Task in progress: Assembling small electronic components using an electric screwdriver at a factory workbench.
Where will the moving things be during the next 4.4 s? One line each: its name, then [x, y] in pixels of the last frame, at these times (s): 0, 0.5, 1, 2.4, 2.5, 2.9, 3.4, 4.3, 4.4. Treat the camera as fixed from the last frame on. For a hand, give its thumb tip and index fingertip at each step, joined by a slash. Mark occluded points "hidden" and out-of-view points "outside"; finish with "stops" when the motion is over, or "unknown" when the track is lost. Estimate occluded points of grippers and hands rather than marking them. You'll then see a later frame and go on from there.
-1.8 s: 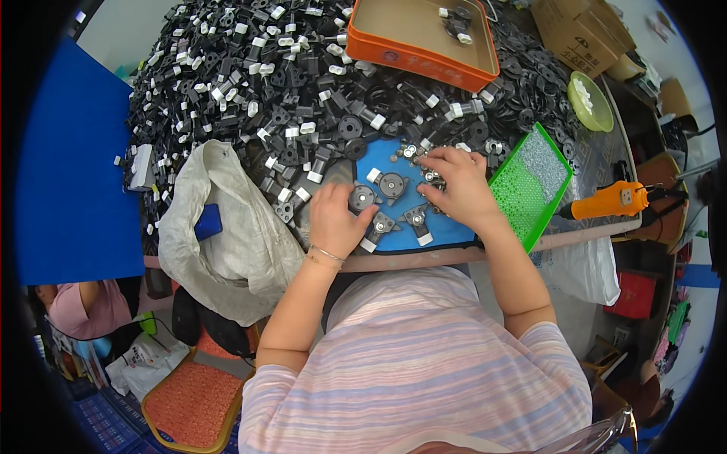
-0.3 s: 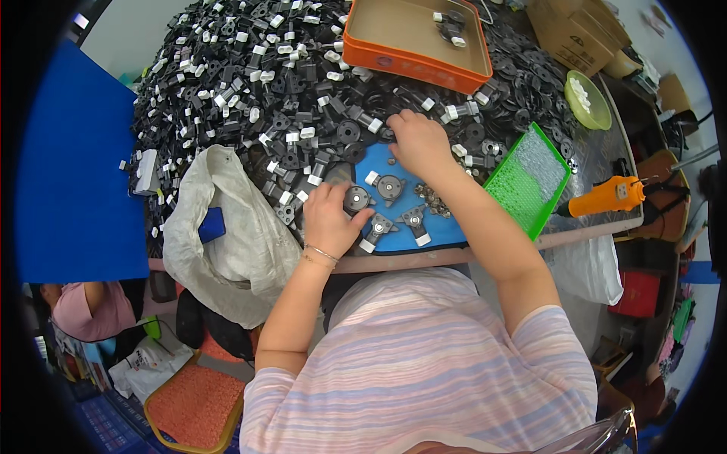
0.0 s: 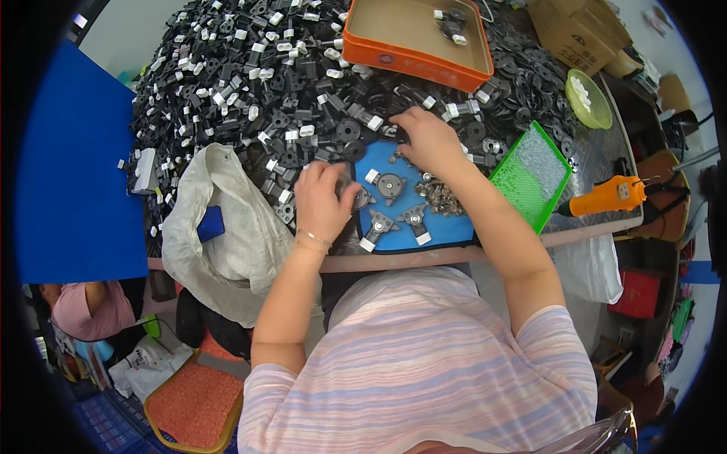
black round plastic cover: [353, 151] [354, 152] [381, 236] [380, 224] [379, 225] [381, 225] [379, 225] hidden hidden
black round plastic cover: [475, 131] [475, 131] [475, 131] [475, 131] [475, 131] [475, 131] [473, 130] [433, 192] [424, 206]
left hand: [356, 189]/[343, 167] [356, 158]/[355, 151] [363, 241]/[377, 226] [387, 239]/[380, 216] [385, 240]/[379, 218] [387, 239]/[382, 216] [382, 237]/[374, 214] [402, 230]/[400, 218] [405, 226]/[403, 213]
right hand: [404, 144]/[397, 122] [442, 197]/[438, 183] [398, 252]/[392, 224] [424, 216]/[426, 203] [433, 207]/[435, 194] [472, 181]/[472, 169] [478, 140]/[474, 131] [435, 207]/[439, 177] [427, 221]/[433, 190]

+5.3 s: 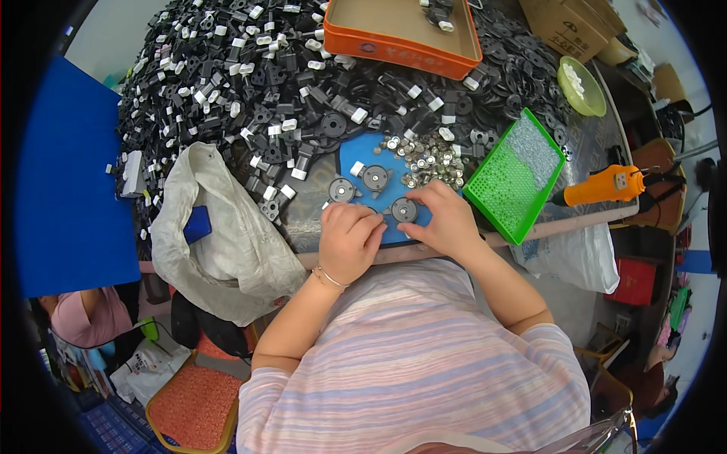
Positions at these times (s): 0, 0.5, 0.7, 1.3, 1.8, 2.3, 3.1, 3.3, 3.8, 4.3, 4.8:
orange electric screwdriver: [603, 185] [603, 185] [603, 185] [621, 194] [557, 168] [552, 164] [469, 175] [468, 175] [454, 182] [575, 177] [554, 170]
left hand: [380, 227]/[379, 220] [389, 229]/[385, 215] [402, 230]/[393, 207] [399, 224]/[396, 202] [397, 223]/[393, 197] [401, 225]/[396, 197] [404, 224]/[400, 198] [405, 224]/[401, 199] [402, 224]/[396, 204] [402, 224]/[399, 199] [403, 226]/[397, 198]
right hand: [406, 226]/[412, 197] [410, 229]/[411, 199] [547, 197]/[597, 205] [606, 186]/[620, 165] [524, 158]/[540, 145] [520, 154]/[535, 142] [416, 190]/[428, 166] [416, 191]/[425, 167] [405, 199]/[413, 178] [534, 169]/[550, 147] [518, 161]/[536, 149]

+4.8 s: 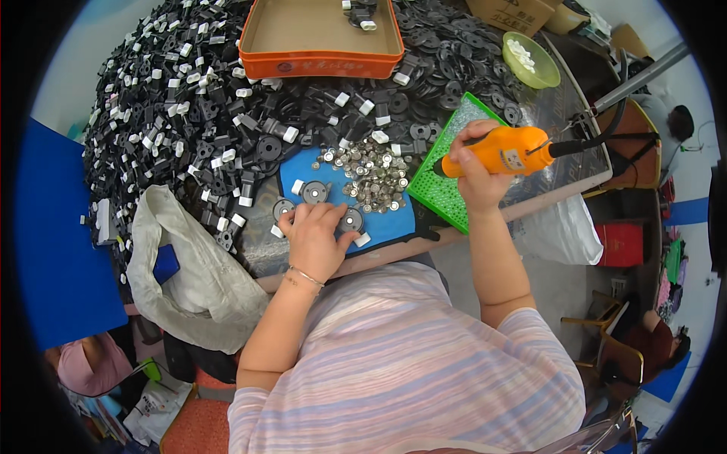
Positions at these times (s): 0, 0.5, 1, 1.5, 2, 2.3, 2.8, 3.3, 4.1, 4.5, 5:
orange electric screwdriver: [498, 153] [496, 152] [500, 181] [393, 184] [393, 191] [384, 204] [393, 182] [425, 172] [442, 170] [420, 172] [379, 182]
left hand: [354, 237]/[343, 210] [353, 237]/[343, 210] [353, 236]/[344, 209] [355, 234]/[348, 210] [356, 234]/[346, 211] [351, 229]/[344, 214] [356, 236]/[346, 211] [344, 225]/[341, 218] [338, 228]/[328, 197] [354, 235]/[336, 203] [359, 230]/[340, 217]
right hand: [455, 151]/[472, 134] [453, 151]/[469, 134] [446, 186]/[464, 156] [339, 210]/[343, 182] [338, 216]/[342, 188] [330, 230]/[328, 200] [340, 212]/[341, 184] [369, 201]/[374, 170] [400, 196]/[400, 154] [365, 205]/[373, 170] [329, 216]/[329, 186]

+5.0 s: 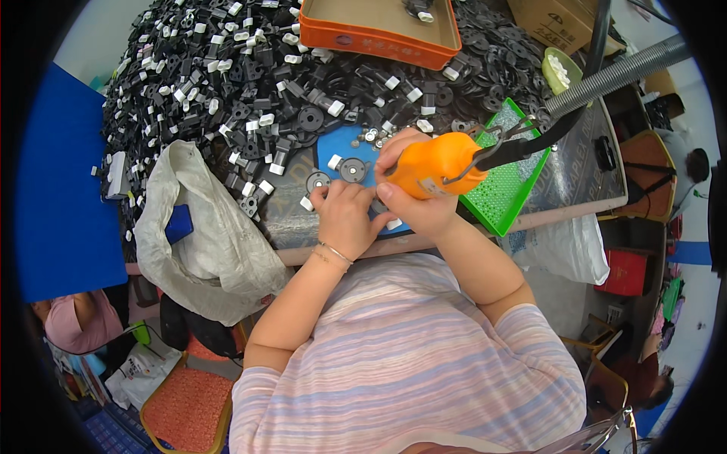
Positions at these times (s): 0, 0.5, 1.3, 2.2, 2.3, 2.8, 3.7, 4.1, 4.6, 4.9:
orange electric screwdriver: [434, 166] [414, 174] [547, 173] [495, 199] [485, 198] [491, 192] [543, 176] [566, 187] [395, 180] [380, 182]
black component base with white plug: [383, 207] [387, 207] [394, 208] stops
black round plastic cover: [382, 204] [386, 205] [394, 207] stops
left hand: [388, 215]/[371, 199] [383, 207]/[373, 196] [390, 225]/[392, 191] [398, 224]/[394, 199] [398, 225]/[395, 200] [398, 225]/[394, 202] [355, 234]/[335, 203] [352, 231]/[329, 201] [359, 226]/[336, 202] [354, 227]/[340, 202]
right hand: [378, 191]/[384, 161] [369, 206]/[366, 180] [512, 162]/[526, 152] [437, 208]/[451, 184] [421, 207]/[434, 185] [430, 221]/[435, 190] [501, 173]/[515, 159] [528, 179]/[545, 156] [345, 210]/[346, 190] [336, 211]/[339, 194]

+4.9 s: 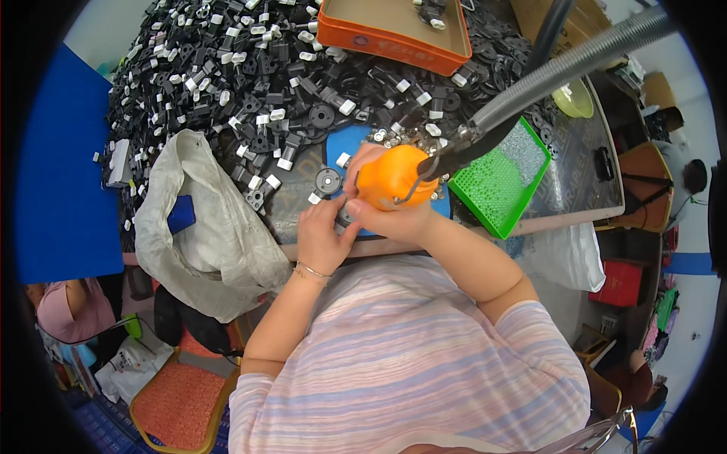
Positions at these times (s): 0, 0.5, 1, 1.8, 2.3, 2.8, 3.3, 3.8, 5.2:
orange electric screwdriver: [394, 178] [504, 152] [566, 185] [547, 182] [496, 185] [414, 175] [525, 163] [553, 172] [439, 197]
black component base with white plug: [346, 215] [349, 212] [364, 212] stops
black round plastic cover: [346, 212] [349, 210] [364, 211] stops
left hand: [359, 225]/[347, 199] [356, 225]/[340, 200] [368, 227]/[353, 200] stops
right hand: [349, 205]/[353, 188] [451, 181]/[452, 146] [534, 174]/[549, 163] [511, 175]/[524, 161] [430, 199]/[441, 176] [362, 201]/[369, 179] [470, 179]/[476, 147] [522, 163]/[534, 150] [375, 223]/[379, 201]

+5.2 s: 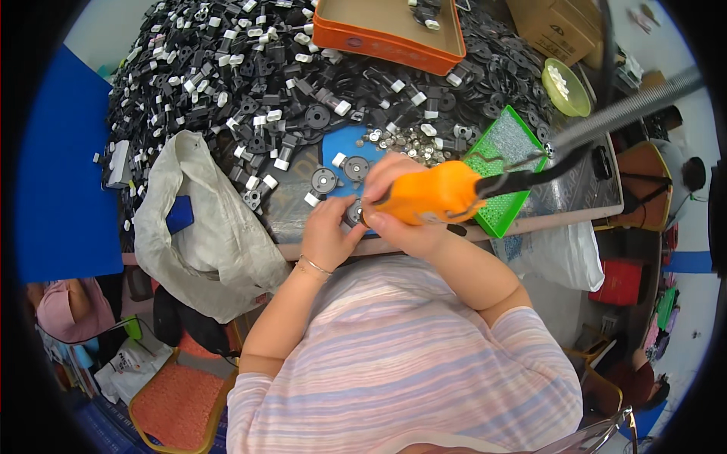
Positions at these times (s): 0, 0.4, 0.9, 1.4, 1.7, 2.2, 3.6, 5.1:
orange electric screwdriver: [429, 194] [392, 192] [541, 176] [557, 181] [555, 181] [557, 180] [445, 140] [538, 159]
black round-topped component with white plug: [357, 169] [357, 169] [357, 169] [350, 168] [374, 178] [375, 181] hidden hidden
left hand: [364, 225]/[355, 200] [361, 221]/[355, 209] [373, 231]/[352, 198] [354, 182]/[345, 157] [375, 193]/[368, 168] [377, 195]/[369, 170] unknown
right hand: [366, 221]/[369, 198] [343, 219]/[345, 203] [506, 183]/[512, 152] [524, 171]/[539, 160] [520, 170]/[535, 160] [524, 171]/[539, 160] [395, 160]/[403, 142] [502, 150]/[517, 141]

